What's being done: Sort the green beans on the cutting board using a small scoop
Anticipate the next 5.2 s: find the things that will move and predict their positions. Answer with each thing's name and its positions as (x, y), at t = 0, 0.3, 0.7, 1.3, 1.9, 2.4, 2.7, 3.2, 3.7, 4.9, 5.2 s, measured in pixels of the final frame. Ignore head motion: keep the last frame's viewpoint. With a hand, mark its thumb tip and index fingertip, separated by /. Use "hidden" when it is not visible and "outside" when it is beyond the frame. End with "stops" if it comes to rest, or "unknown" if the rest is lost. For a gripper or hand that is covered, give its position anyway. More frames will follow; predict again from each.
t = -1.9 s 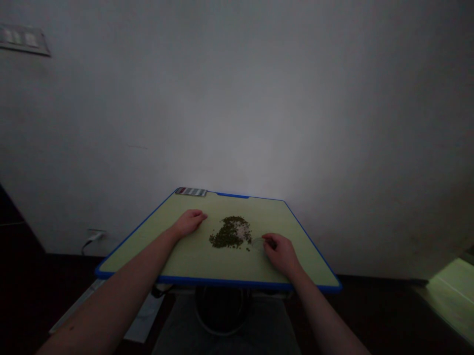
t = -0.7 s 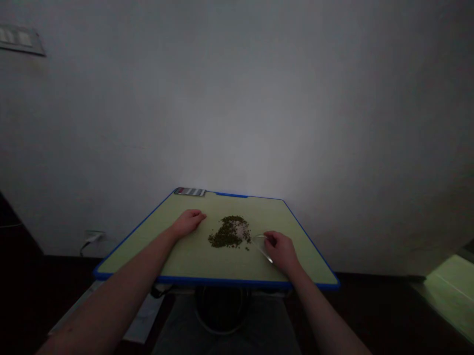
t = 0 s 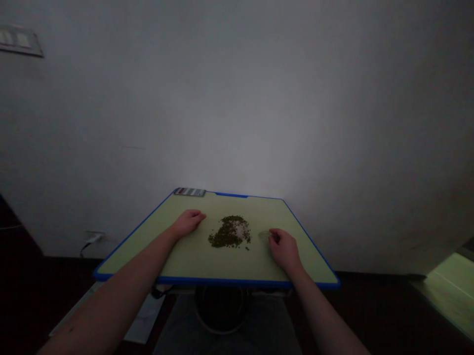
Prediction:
clear plastic scoop: (267, 241) (268, 240) (264, 237) (260, 243) (257, 243) (252, 244) (248, 250) (242, 265) (239, 274) (243, 246) (235, 246)
right hand: (271, 237)/(268, 231) (271, 236)/(269, 230) (270, 234)/(268, 228) (268, 239)/(264, 234) (264, 239)/(260, 234) (260, 241)/(256, 235) (257, 247)/(251, 240) (251, 260)/(245, 253) (250, 270)/(244, 261) (247, 244)/(243, 238) (242, 245)/(237, 239)

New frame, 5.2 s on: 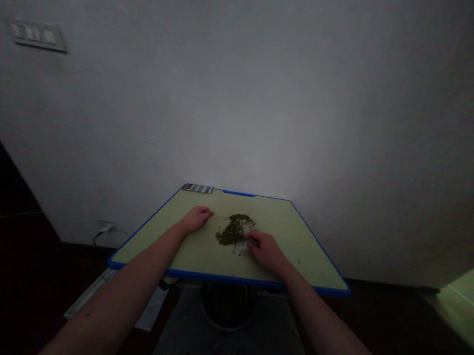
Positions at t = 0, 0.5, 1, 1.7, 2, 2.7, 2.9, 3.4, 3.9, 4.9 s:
clear plastic scoop: (244, 245) (240, 266) (244, 262) (218, 214) (205, 222) (215, 243) (220, 247) (233, 243) (271, 239) (258, 260)
pile of green beans: (236, 231) (236, 231) (236, 231) (236, 231) (236, 231) (232, 239) (235, 243) (240, 244) (242, 237) (242, 237)
left hand: (215, 213)/(207, 220) (215, 212)/(207, 221) (215, 212)/(207, 221) (206, 203)/(204, 214) (189, 195)/(188, 206) (189, 196)/(188, 206) (189, 196)/(188, 206) (191, 196)/(190, 206) (195, 197)/(193, 207) (195, 197)/(194, 207)
right hand: (251, 244)/(245, 238) (250, 260)/(242, 254) (252, 258)/(246, 252) (228, 214)/(221, 208) (214, 214)/(205, 213) (220, 234)/(210, 235) (225, 237)/(215, 240) (239, 233)/(230, 235) (281, 241)/(273, 233) (266, 257)/(260, 251)

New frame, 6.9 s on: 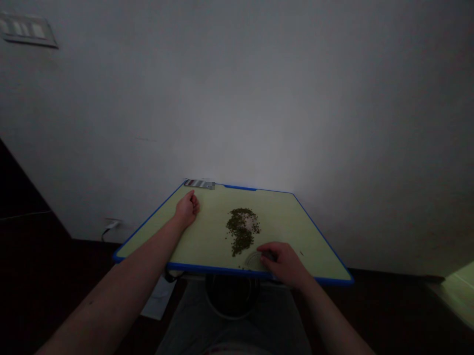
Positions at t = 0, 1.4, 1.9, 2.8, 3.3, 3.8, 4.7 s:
clear plastic scoop: (256, 260) (254, 249) (250, 248) (245, 259) (252, 257) (251, 251) (247, 260)
right hand: (265, 258)/(258, 251) (261, 247)/(256, 241) (257, 248)/(252, 242) (253, 256)/(246, 249) (262, 252)/(256, 246) (258, 250)/(253, 244) (255, 270)/(247, 266)

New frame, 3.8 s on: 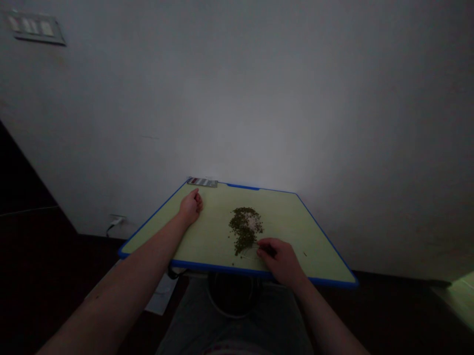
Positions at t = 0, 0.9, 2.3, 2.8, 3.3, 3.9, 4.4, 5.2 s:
clear plastic scoop: (255, 250) (251, 259) (271, 253) (259, 257) (279, 254) (282, 236) (264, 248) (268, 247)
right hand: (262, 250)/(258, 244) (259, 270)/(251, 266) (275, 254)/(269, 252) (268, 268)/(260, 265) (282, 254)/(277, 253) (288, 239)/(283, 236) (274, 248)/(270, 249) (277, 248)/(273, 251)

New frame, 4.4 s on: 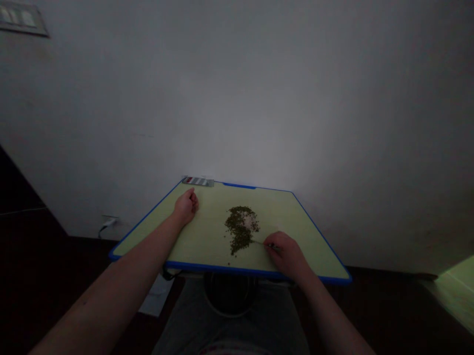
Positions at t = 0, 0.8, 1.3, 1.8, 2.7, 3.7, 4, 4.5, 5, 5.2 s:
right hand: (270, 246)/(266, 247) (272, 247)/(268, 249) (270, 257)/(265, 261) (267, 257)/(261, 258) (273, 241)/(269, 242) (272, 256)/(266, 257) (273, 252)/(266, 250) (270, 245)/(264, 244) (274, 243)/(269, 244) (270, 246)/(265, 248)

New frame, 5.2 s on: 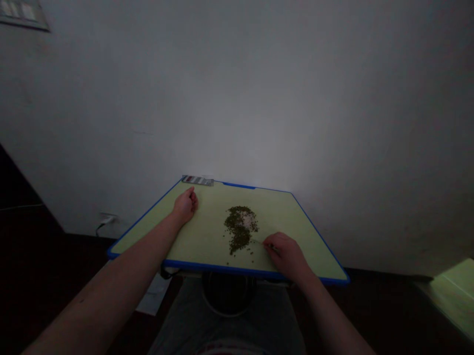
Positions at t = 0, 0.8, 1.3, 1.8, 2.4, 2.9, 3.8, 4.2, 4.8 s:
clear plastic scoop: (260, 246) (256, 250) (264, 247) (269, 235) (260, 246) (260, 250) (254, 260) (250, 263) (252, 253)
right hand: (269, 247)/(264, 249) (266, 255)/(260, 256) (273, 249)/(267, 249) (275, 240)/(271, 238) (270, 246)/(265, 246) (271, 248)/(267, 246) (265, 259)/(260, 251) (260, 263)/(256, 254) (261, 253)/(257, 245)

